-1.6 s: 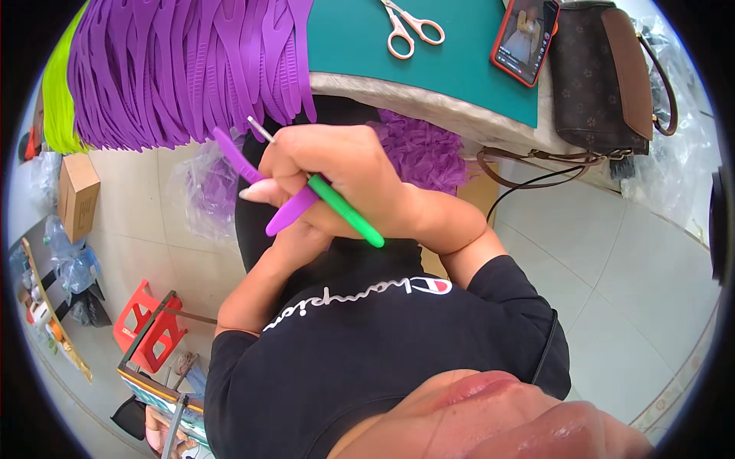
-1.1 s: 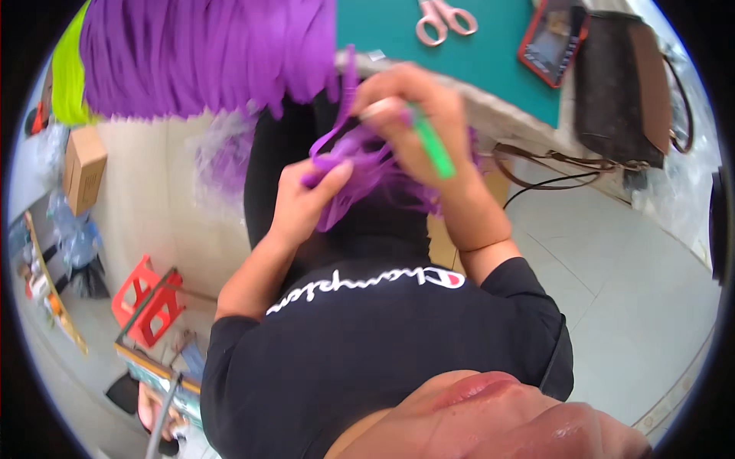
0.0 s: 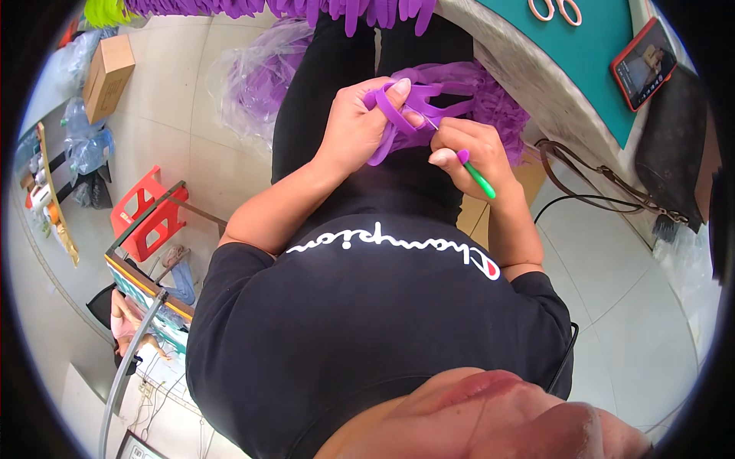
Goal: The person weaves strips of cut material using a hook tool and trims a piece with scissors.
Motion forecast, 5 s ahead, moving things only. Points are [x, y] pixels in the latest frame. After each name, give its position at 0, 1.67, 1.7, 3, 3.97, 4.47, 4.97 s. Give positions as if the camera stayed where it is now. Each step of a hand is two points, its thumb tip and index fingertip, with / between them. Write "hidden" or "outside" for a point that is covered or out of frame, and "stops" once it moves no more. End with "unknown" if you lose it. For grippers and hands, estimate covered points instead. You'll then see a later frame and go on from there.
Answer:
green-handled hook tool: [471, 170] [514, 125] [513, 124] [670, 311] [523, 108] hidden hidden
purple cut rubber sheet: [423, 109] [420, 98] [419, 97] [414, 109] [408, 126] [398, 101] [393, 98]
purple rubber straps: [442, 135] [431, 137] [430, 141] [649, 203] [428, 38] outside outside
left hand: [408, 84]/[417, 98] [414, 117]/[417, 122] [415, 115]/[422, 119] [330, 87]/[349, 60] [405, 94]/[420, 65] [340, 75]/[342, 51] [336, 80]/[341, 60]
right hand: [423, 155]/[445, 150] [465, 131]/[499, 120] [466, 137]/[501, 123] [672, 248]/[683, 265] [444, 4]/[421, 26] unknown

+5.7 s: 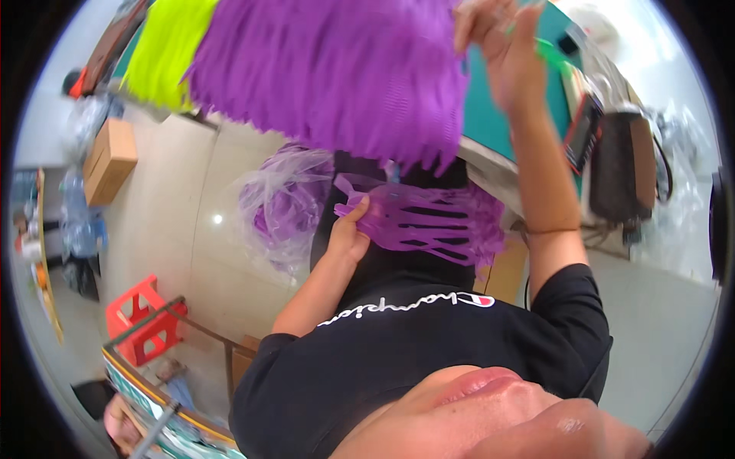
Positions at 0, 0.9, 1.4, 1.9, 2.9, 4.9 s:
green-handled hook tool: [549, 53] [505, 209] [503, 205] [527, 200] [481, 253] [489, 248]
purple cut rubber sheet: [413, 218] [444, 226] [439, 224] [446, 229] [434, 220] [437, 233]
left hand: [360, 196]/[367, 193] [450, 210]/[444, 192] [446, 210]/[440, 191] [458, 249]/[454, 226] [436, 193]/[436, 196] unknown
right hand: outside/[469, 11] [481, 205]/[473, 200] [479, 202]/[471, 199] [502, 173]/[502, 170] [453, 228]/[459, 220] [451, 239]/[470, 242]

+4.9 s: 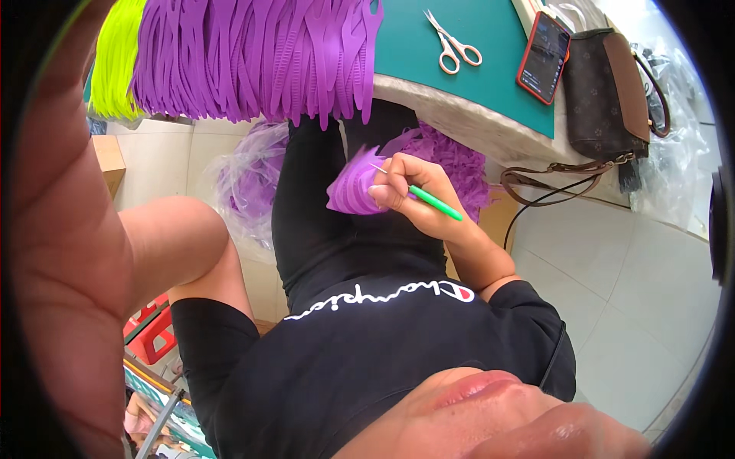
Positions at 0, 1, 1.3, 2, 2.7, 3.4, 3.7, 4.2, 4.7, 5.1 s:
green-handled hook tool: [427, 199] [418, 207] [426, 186] [427, 170] [469, 150] [663, 257] [678, 266] [395, 175] [450, 163] [432, 155]
purple cut rubber sheet: [358, 187] [356, 188] [373, 183] [361, 170] [370, 176] [350, 167] [349, 174] [326, 179] [339, 162] [333, 161]
purple rubber straps: hidden hidden hidden hidden [425, 125] [558, 169] [618, 218] [356, 153] [381, 134] [367, 160]
right hand: [376, 191]/[403, 193] [368, 200]/[398, 202] [378, 175]/[400, 177] [376, 159]/[403, 159] [433, 127]/[454, 138] [686, 217]/[682, 213] [697, 229]/[689, 221] [341, 173]/[373, 165] [417, 125]/[409, 149] [432, 112]/[394, 172]

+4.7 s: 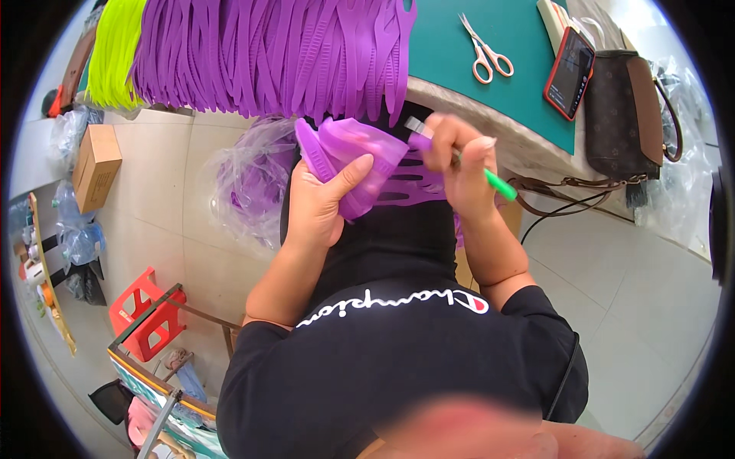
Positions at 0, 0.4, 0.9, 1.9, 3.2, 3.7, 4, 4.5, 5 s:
green-handled hook tool: [491, 179] [471, 168] [473, 171] [453, 221] hidden [508, 205] [489, 190] [560, 124] [461, 232]
purple cut rubber sheet: [367, 166] [362, 166] [360, 170] [373, 168] [358, 162] [361, 171] [364, 171] [394, 226] [377, 174]
purple rubber straps: [421, 142] [402, 167] [402, 169] hidden [556, 178] [453, 229] [433, 225] [486, 130] hidden
left hand: [368, 160]/[364, 138] [369, 160]/[366, 145] [370, 166]/[368, 151] [384, 150]/[377, 146] [283, 151]/[266, 134] [385, 182]/[342, 113] [398, 183]/[354, 109] [374, 277]/[406, 225] [380, 152]/[375, 152]
right hand: [466, 138]/[446, 159] [476, 124]/[427, 181] [472, 128]/[427, 182] [413, 227]/[422, 198] [672, 223]/[662, 223] [512, 165]/[475, 204] [481, 144]/[458, 195] [544, 77]/[523, 111] [413, 223]/[433, 211]

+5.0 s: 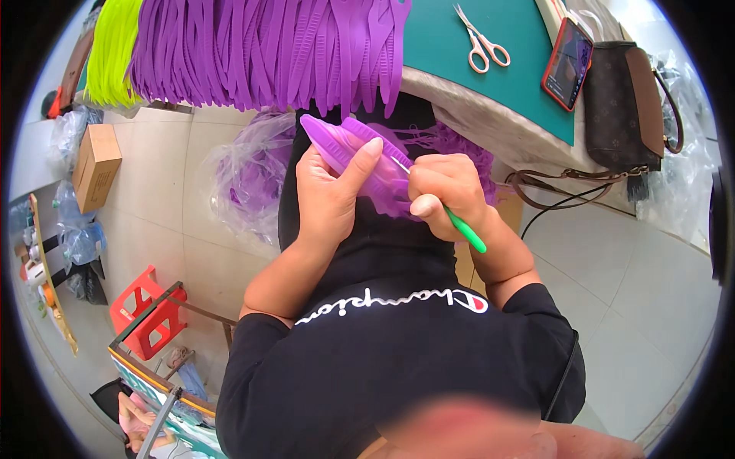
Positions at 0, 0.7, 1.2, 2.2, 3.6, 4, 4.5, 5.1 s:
green-handled hook tool: [457, 223] [439, 223] [454, 163] [622, 206] [682, 236] [704, 231] [693, 221] [674, 213]
purple cut rubber sheet: [373, 166] [369, 160] [368, 180] [358, 164] [379, 156] stops
purple rubber straps: hidden hidden [416, 133] [544, 178] [592, 193] [576, 167] [572, 161] [558, 179]
left hand: [375, 143]/[369, 143] [382, 147]/[376, 146] [381, 161]/[373, 150] [284, 152]/[287, 141] [310, 190]/[305, 157] [466, 188]/[473, 158] [426, 170]/[427, 163] [434, 189]/[432, 193]
right hand: [408, 212]/[429, 201] [382, 192]/[412, 191] [409, 151]/[436, 153] [619, 166]/[608, 173] [688, 193]/[681, 193] unknown

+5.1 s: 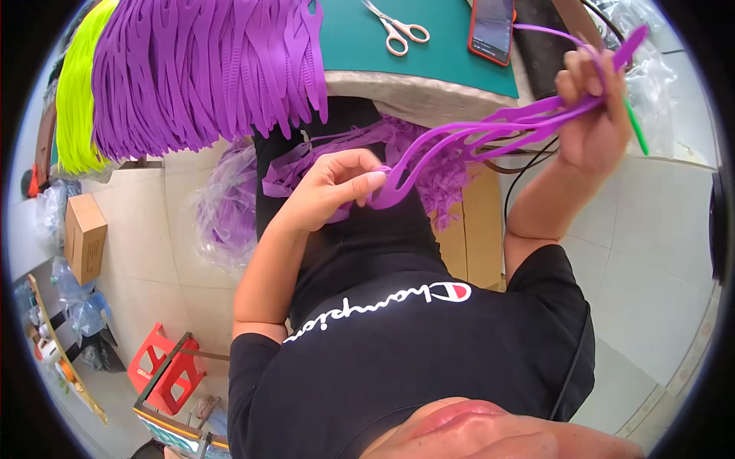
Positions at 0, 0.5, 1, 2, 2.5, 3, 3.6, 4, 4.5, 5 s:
green-handled hook tool: [634, 120] [435, 166] [449, 146] hidden hidden hidden hidden [385, 51] [413, 74] [481, 62]
pink scissors: [396, 28] [396, 28] [396, 28] [396, 28] [396, 28] [396, 28] [396, 28] [386, 29] [405, 52] [474, 27]
purple rubber straps: [494, 129] [389, 145] [400, 161] [445, 48] [344, 30] [319, 29] hidden hidden hidden hidden
single purple rubber strap: hidden hidden hidden [317, 203] [369, 243] [363, 223] [342, 193] [315, 172] [289, 193] hidden
left hand: [380, 178]/[381, 183] [356, 150]/[369, 149] [354, 161]/[359, 162] [303, 205]/[307, 205] [376, 268]/[375, 265] [362, 238]/[363, 241] [340, 178]/[345, 177] [316, 195]/[316, 182] [281, 198]/[277, 203] [263, 253]/[267, 246]
right hand: [607, 63]/[600, 73] [379, 160]/[418, 153] [402, 153]/[422, 154] unknown

